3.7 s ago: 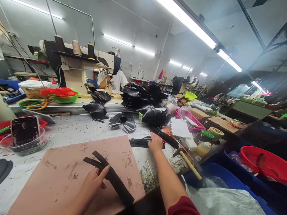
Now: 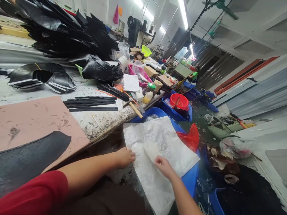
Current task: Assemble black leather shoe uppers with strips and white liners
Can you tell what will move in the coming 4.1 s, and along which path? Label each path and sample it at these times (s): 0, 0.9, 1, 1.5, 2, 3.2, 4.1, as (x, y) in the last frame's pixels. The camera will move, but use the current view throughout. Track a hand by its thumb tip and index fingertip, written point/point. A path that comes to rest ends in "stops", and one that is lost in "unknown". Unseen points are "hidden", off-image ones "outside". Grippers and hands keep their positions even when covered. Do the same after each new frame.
white liner patch: (140, 154) (149, 161) (145, 161) hidden hidden outside (4, 150)
white liner patch: (152, 152) (197, 166) (160, 143) (29, 151) (75, 94) (44, 121) (44, 121)
left hand: (129, 162)/(132, 161) (130, 165)/(136, 162) (129, 163)/(137, 156) outside/(11, 177) unknown
right hand: (155, 163)/(156, 165) (185, 150)/(183, 148) (170, 142)/(169, 143) (38, 149)/(54, 148) (74, 110)/(76, 111) (51, 155)/(56, 155) (61, 152)/(56, 151)

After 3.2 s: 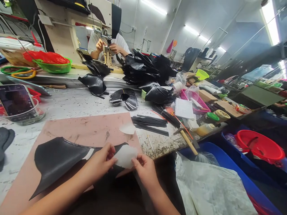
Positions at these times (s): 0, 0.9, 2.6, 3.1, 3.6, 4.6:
black leather shoe upper: (76, 158) (76, 158) (74, 167) (71, 190) (84, 175) (84, 175)
white liner patch: (126, 156) (123, 154) (111, 154) stops
white liner patch: (127, 128) (127, 128) (122, 129) (74, 169) outside (11, 198)
left hand: (117, 158)/(114, 155) (114, 147)/(111, 147) (62, 160)/(66, 160) (64, 186)/(70, 187) outside (23, 209)/(37, 199)
right hand: (131, 160)/(131, 160) (132, 158)/(128, 155) (130, 131)/(128, 134) (91, 154)/(84, 151) (53, 194)/(63, 187) (28, 210)/outside

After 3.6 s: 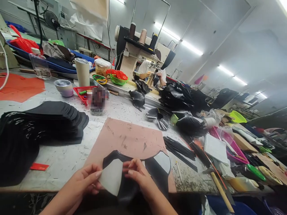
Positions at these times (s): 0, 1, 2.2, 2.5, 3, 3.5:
black leather shoe upper: (137, 176) (137, 176) (137, 176) (137, 176) (137, 176) (163, 166)
white liner patch: (112, 176) (115, 161) (115, 166) (115, 166) (115, 166) (116, 159)
left hand: (103, 172)/(101, 177) (114, 173)/(112, 170) (108, 164)/(110, 164) (109, 164)/(110, 163) (104, 182)/(110, 170) (143, 171)/(139, 166)
right hand: (128, 172)/(131, 170) (121, 175)/(115, 172) (125, 162)/(121, 161) (125, 162)/(121, 161) (116, 179)/(117, 163) (163, 180)/(161, 172)

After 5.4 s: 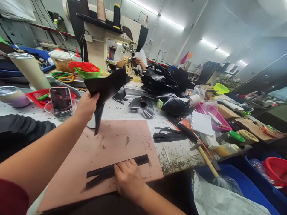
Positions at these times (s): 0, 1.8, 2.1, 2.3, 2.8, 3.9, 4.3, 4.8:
black leather shoe upper: (104, 93) hidden (108, 148) (107, 148) (109, 148) stops
black zipper strip half: (117, 165) (122, 169) stops
black zipper strip half: (112, 173) (119, 173) stops
left hand: (99, 89)/(103, 86) (85, 191)/(91, 190) (89, 192)/(91, 190) (90, 193)/(91, 190) (90, 190)/(93, 192) (107, 189)/(104, 172) (111, 188)/(108, 171) (115, 190)/(112, 171)

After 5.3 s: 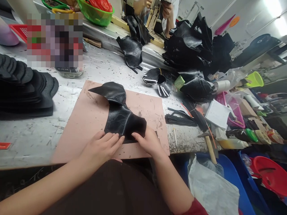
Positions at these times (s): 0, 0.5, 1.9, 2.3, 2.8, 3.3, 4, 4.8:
black leather shoe upper: (121, 113) (120, 114) (117, 118) stops
black zipper strip half: (128, 139) (128, 139) (105, 138) (107, 139) (108, 141) (110, 143) (110, 143) (110, 140)
black zipper strip half: (128, 142) (128, 142) (104, 142) (105, 144) (107, 146) (108, 148) (108, 146) (109, 143)
left hand: (123, 155)/(123, 138) (126, 156)/(127, 138) (123, 141)/(121, 136) (123, 141)/(120, 139) (128, 145)/(122, 139) (130, 147)/(124, 144) (131, 146)/(126, 147) (126, 143)/(120, 150)
right hand: (134, 133)/(134, 125) (135, 132)/(134, 125) (128, 143)/(124, 138) (134, 140)/(133, 143) (132, 143)/(130, 144) (130, 144)/(133, 147) (130, 145)/(130, 144) (131, 142)/(133, 146)

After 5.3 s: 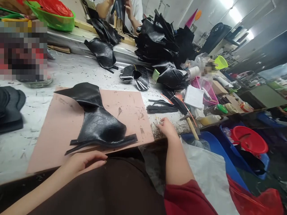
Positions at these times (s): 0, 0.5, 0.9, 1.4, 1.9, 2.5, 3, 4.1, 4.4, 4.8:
black leather shoe upper: (96, 118) (96, 118) (96, 118) (96, 118) (96, 118) (96, 118) (93, 126) (82, 130) (65, 148) (107, 164)
black zipper strip half: (104, 142) (104, 142) (104, 142) (104, 142) (104, 142) (104, 142) (104, 147) (41, 156) hidden hidden
black zipper strip half: (103, 146) (103, 146) (103, 146) (103, 146) (103, 146) (103, 146) (155, 127) outside (19, 111) (60, 128)
thin white marking pen: (158, 124) (128, 140) (121, 143) (121, 144) (120, 144) (160, 130) stops
left hand: (105, 156)/(106, 156) (107, 150)/(109, 156) (109, 148)/(106, 156) (108, 148)/(105, 157) (108, 148)/(104, 158) (56, 147)/(65, 139) (64, 163)/(78, 149) outside (28, 112)/(30, 111) (70, 138)/(72, 136)
right hand: (156, 125)/(158, 121) (126, 138)/(125, 141) (118, 143)/(117, 147) (117, 143)/(117, 148) (116, 144)/(116, 149) (134, 127)/(136, 122) (171, 114)/(170, 115) (51, 110)/(45, 112) (2, 163)/(6, 167) (78, 148)/(79, 149)

